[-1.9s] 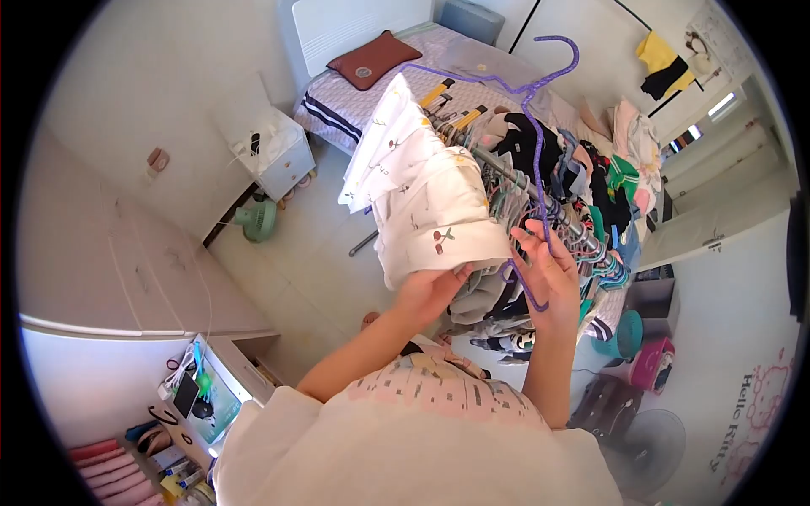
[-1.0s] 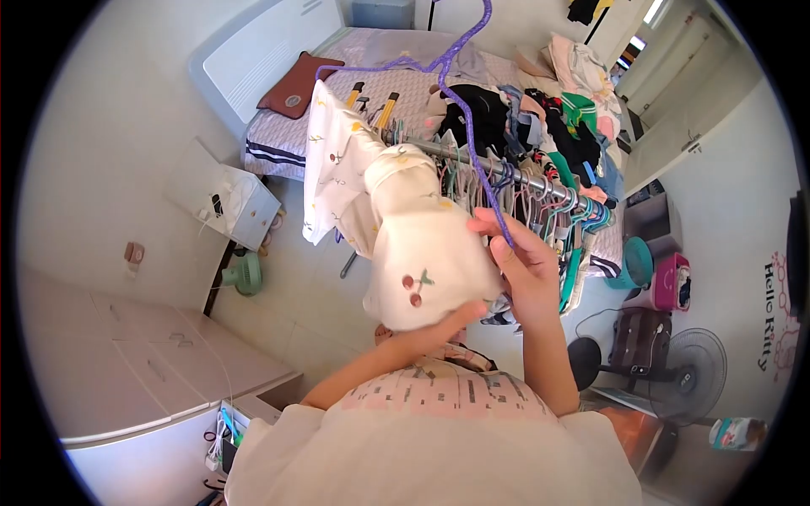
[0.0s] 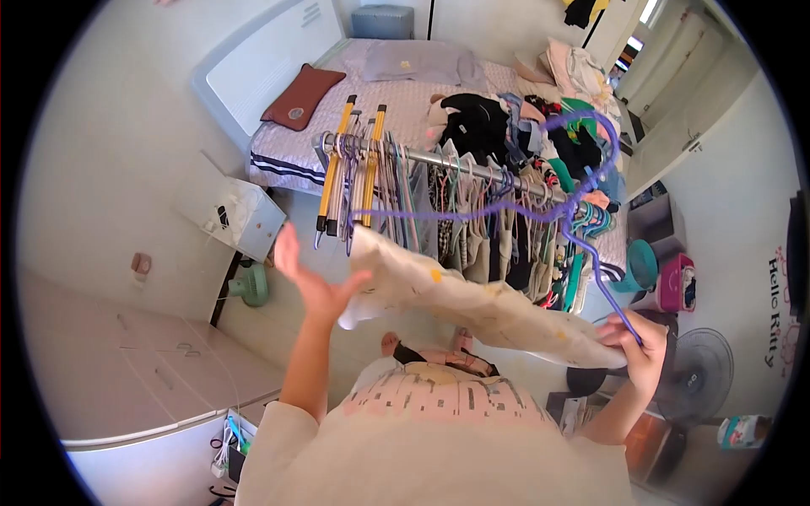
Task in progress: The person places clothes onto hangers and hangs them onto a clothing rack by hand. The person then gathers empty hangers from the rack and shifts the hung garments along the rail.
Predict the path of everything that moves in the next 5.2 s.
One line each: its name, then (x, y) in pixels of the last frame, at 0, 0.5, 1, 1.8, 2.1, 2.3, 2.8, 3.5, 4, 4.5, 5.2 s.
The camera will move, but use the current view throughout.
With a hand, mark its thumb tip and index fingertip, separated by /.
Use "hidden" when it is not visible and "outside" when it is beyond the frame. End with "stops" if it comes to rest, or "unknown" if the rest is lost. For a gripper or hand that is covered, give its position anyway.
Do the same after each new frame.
white cherry-print garment: (468, 301) (467, 339) (420, 319) (416, 272) (406, 231) (403, 236) (407, 250) (426, 229) (440, 215) stops
purple wire hanger: (563, 221) (570, 297) (444, 268) (433, 228) (406, 196) (408, 210) (415, 229) (449, 222) stops
row of clothes on hangers: (513, 240) (513, 240) (513, 240) (513, 240) (513, 240) (513, 240) (505, 230) (535, 232) (524, 238) stops
left hand: (383, 274)/(331, 231) (413, 261)/(424, 247) (387, 217)/(376, 210) (388, 205)/(382, 206) (387, 210)/(381, 212) (394, 212)/(392, 211) (431, 191)/(421, 174) (467, 207)/(465, 198) (477, 184)/(471, 169) (482, 132)/(471, 118) (511, 112)/(509, 109)
right hand: (614, 329)/(609, 320) (590, 384)/(586, 381) (469, 357)/(469, 349) (427, 294)/(425, 288) (395, 240)/(392, 237) (403, 247)/(401, 243) (449, 258)/(451, 247) (588, 291)/(592, 288) (618, 264)/(618, 258) (533, 131)/(534, 121) (531, 142)/(533, 134)

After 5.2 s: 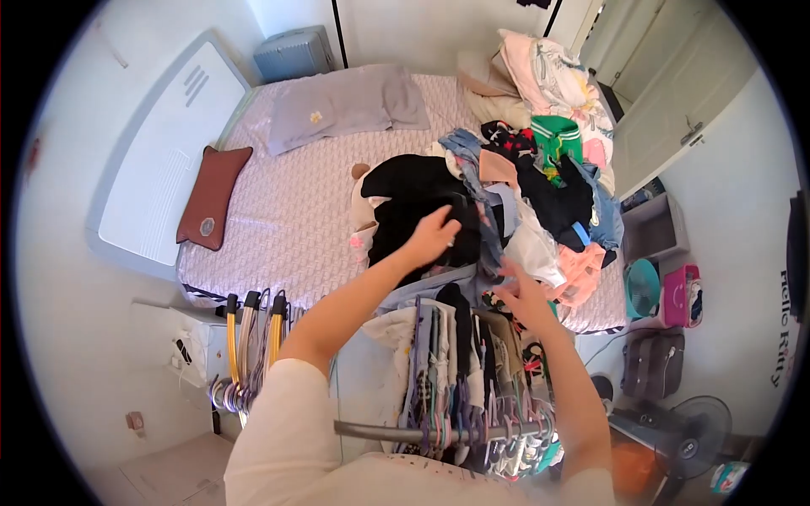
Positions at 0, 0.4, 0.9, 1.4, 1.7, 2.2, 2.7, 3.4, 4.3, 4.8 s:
black pants with gray stripe: (428, 234) (543, 425) (463, 460) (397, 500) outside outside outside outside outside outside
mint green wire hanger: hidden hidden (329, 386) (329, 386) (329, 386) (329, 386) (331, 382) (347, 411) outside outside
left hand: (461, 231)/(458, 215) outside outside outside outside outside outside outside outside outside
right hand: (496, 295)/(500, 269) (591, 471)/(599, 447) (511, 505)/(495, 495) outside outside outside (324, 445)/(332, 431) (344, 469)/(340, 465) outside outside

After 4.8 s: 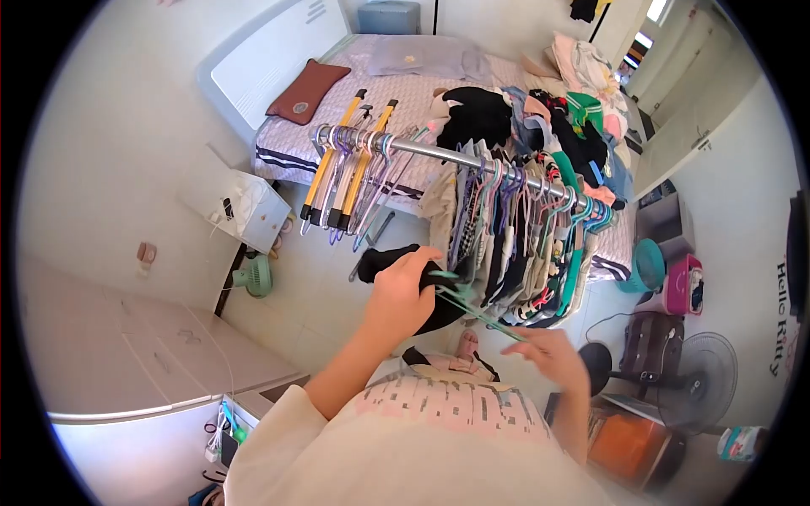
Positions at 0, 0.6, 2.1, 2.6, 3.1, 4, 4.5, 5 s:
black pants with gray stripe: (424, 288) (384, 302) (481, 318) (460, 330) (473, 306) (423, 252) (425, 226) (439, 210)
mint green wire hanger: (471, 301) (428, 300) (442, 315) (472, 310) (495, 294) (439, 204) (458, 193) (449, 189)
left hand: (419, 281)/(435, 255) (419, 294)/(425, 285) (405, 299)/(461, 292) (442, 304)/(472, 276) (454, 307)/(472, 265) (414, 247)/(405, 227) (416, 262)/(410, 241) (318, 197)/(296, 187)
right hand: (518, 345)/(510, 349) (473, 355)/(456, 359) (566, 326)/(567, 310) (508, 346)/(517, 318) (517, 326)/(529, 301) (440, 218)/(431, 219) (453, 204)/(454, 200) (436, 253)/(431, 246)

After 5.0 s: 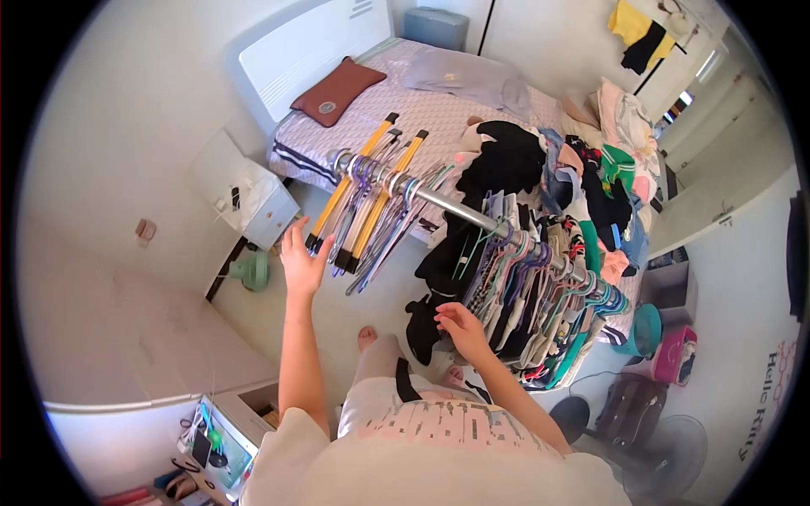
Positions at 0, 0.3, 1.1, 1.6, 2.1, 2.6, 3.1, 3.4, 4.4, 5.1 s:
bunch of yellow and purple hangers: (352, 190) (357, 182) (365, 199) (374, 206) (368, 209) (360, 202) (353, 202) (360, 209) (333, 207) (363, 213)
bunch of yellow and pink hangers: (386, 213) (390, 206) (406, 216) (414, 223) (404, 223) (394, 218) (395, 220) (402, 228) (421, 234) (438, 242)
left hand: (326, 236)/(305, 220) (344, 207)/(333, 195) (371, 209)/(356, 192) (382, 214)/(378, 208) (379, 221)/(388, 214) (372, 217)/(377, 215) (361, 230)/(365, 228) (369, 233)/(373, 228) (339, 223)/(346, 218) (367, 241)/(374, 233)
right hand: (440, 317)/(437, 308) (401, 244)/(412, 237) (412, 232)/(411, 229) (421, 228)/(412, 225) (391, 231)/(396, 224) (373, 224)/(385, 220) (372, 220)/(381, 221) (382, 237)/(389, 236) (408, 248)/(414, 237) (425, 280)/(426, 270)

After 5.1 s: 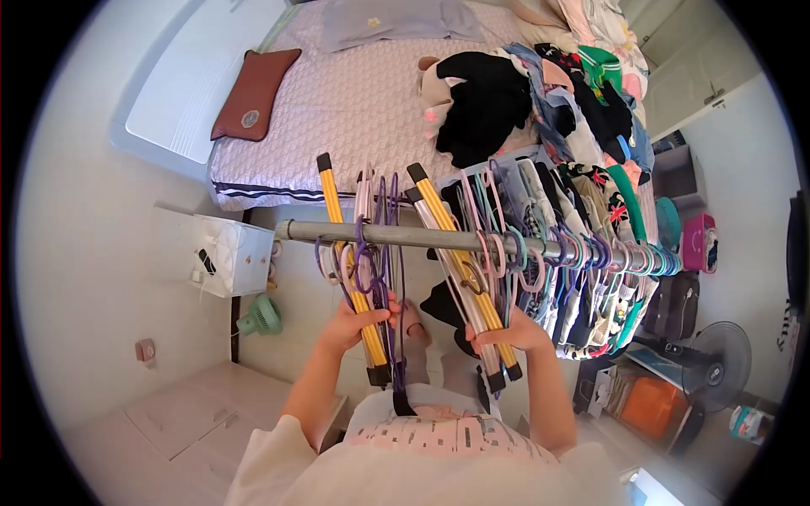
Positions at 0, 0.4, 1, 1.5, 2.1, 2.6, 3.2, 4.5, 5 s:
bunch of yellow and purple hangers: (363, 281) (354, 288) (353, 288) (352, 298) (348, 326) (343, 359) (370, 384) (374, 331) (380, 331)
bunch of yellow and pink hangers: (473, 281) (467, 282) (462, 295) (467, 297) (471, 310) (487, 317) (498, 325) (467, 314) (469, 315)
left hand: (387, 315)/(388, 295) (373, 320)/(376, 299) (371, 291)/(373, 285) (376, 323)/(375, 309) (371, 352)/(374, 340) (375, 406)/(377, 389) (389, 408)/(390, 403) (379, 366)/(382, 361) (387, 360)/(390, 355)
right hand: (478, 341)/(471, 320) (460, 351)/(458, 324) (448, 332)/(446, 311) (456, 349)/(455, 322) (473, 361)/(468, 336) (496, 371)/(488, 344) (510, 379)/(498, 351) (459, 392)/(453, 367) (471, 394)/(471, 350)

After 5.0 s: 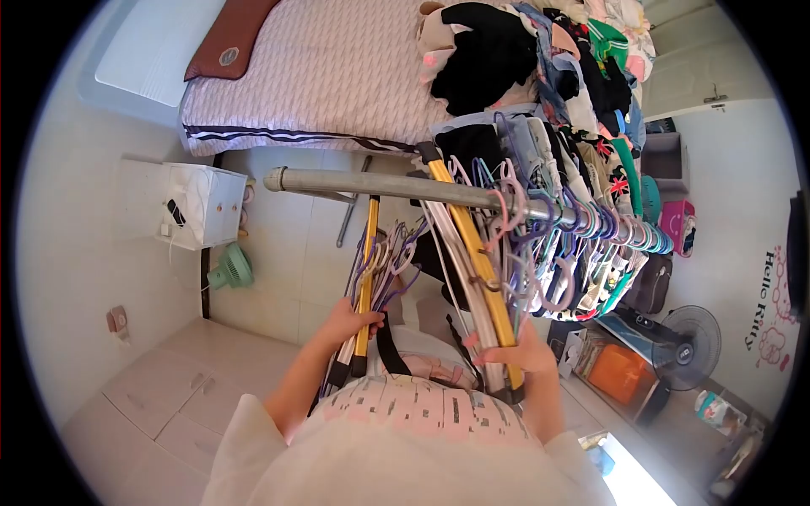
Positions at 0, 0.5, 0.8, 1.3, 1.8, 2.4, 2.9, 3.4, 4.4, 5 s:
bunch of yellow and purple hangers: (373, 285) (346, 296) (311, 345) (151, 415) (216, 358) (334, 385) (402, 315) (437, 282) (409, 303) (401, 317)
bunch of yellow and pink hangers: (481, 272) (491, 268) (498, 270) (512, 279) (516, 303) (514, 296) (485, 301) (481, 290) (483, 317) (482, 340)
left hand: (381, 316)/(384, 310) (343, 341)/(337, 339) (326, 396)/(325, 388) (218, 471)/(205, 430) (217, 398)/(223, 370) (363, 422)/(358, 411) (421, 337)/(415, 338) (475, 306)/(467, 293) (443, 318)/(441, 316) (432, 330)/(428, 329)
right hand: (485, 356)/(480, 309) (480, 343)/(481, 313) (488, 338)/(486, 312) (509, 338)/(502, 317) (510, 359)/(496, 322) (517, 360)/(510, 314) (482, 361)/(478, 317) (466, 333)/(472, 305) (474, 342)/(473, 333) (478, 368)/(472, 368)

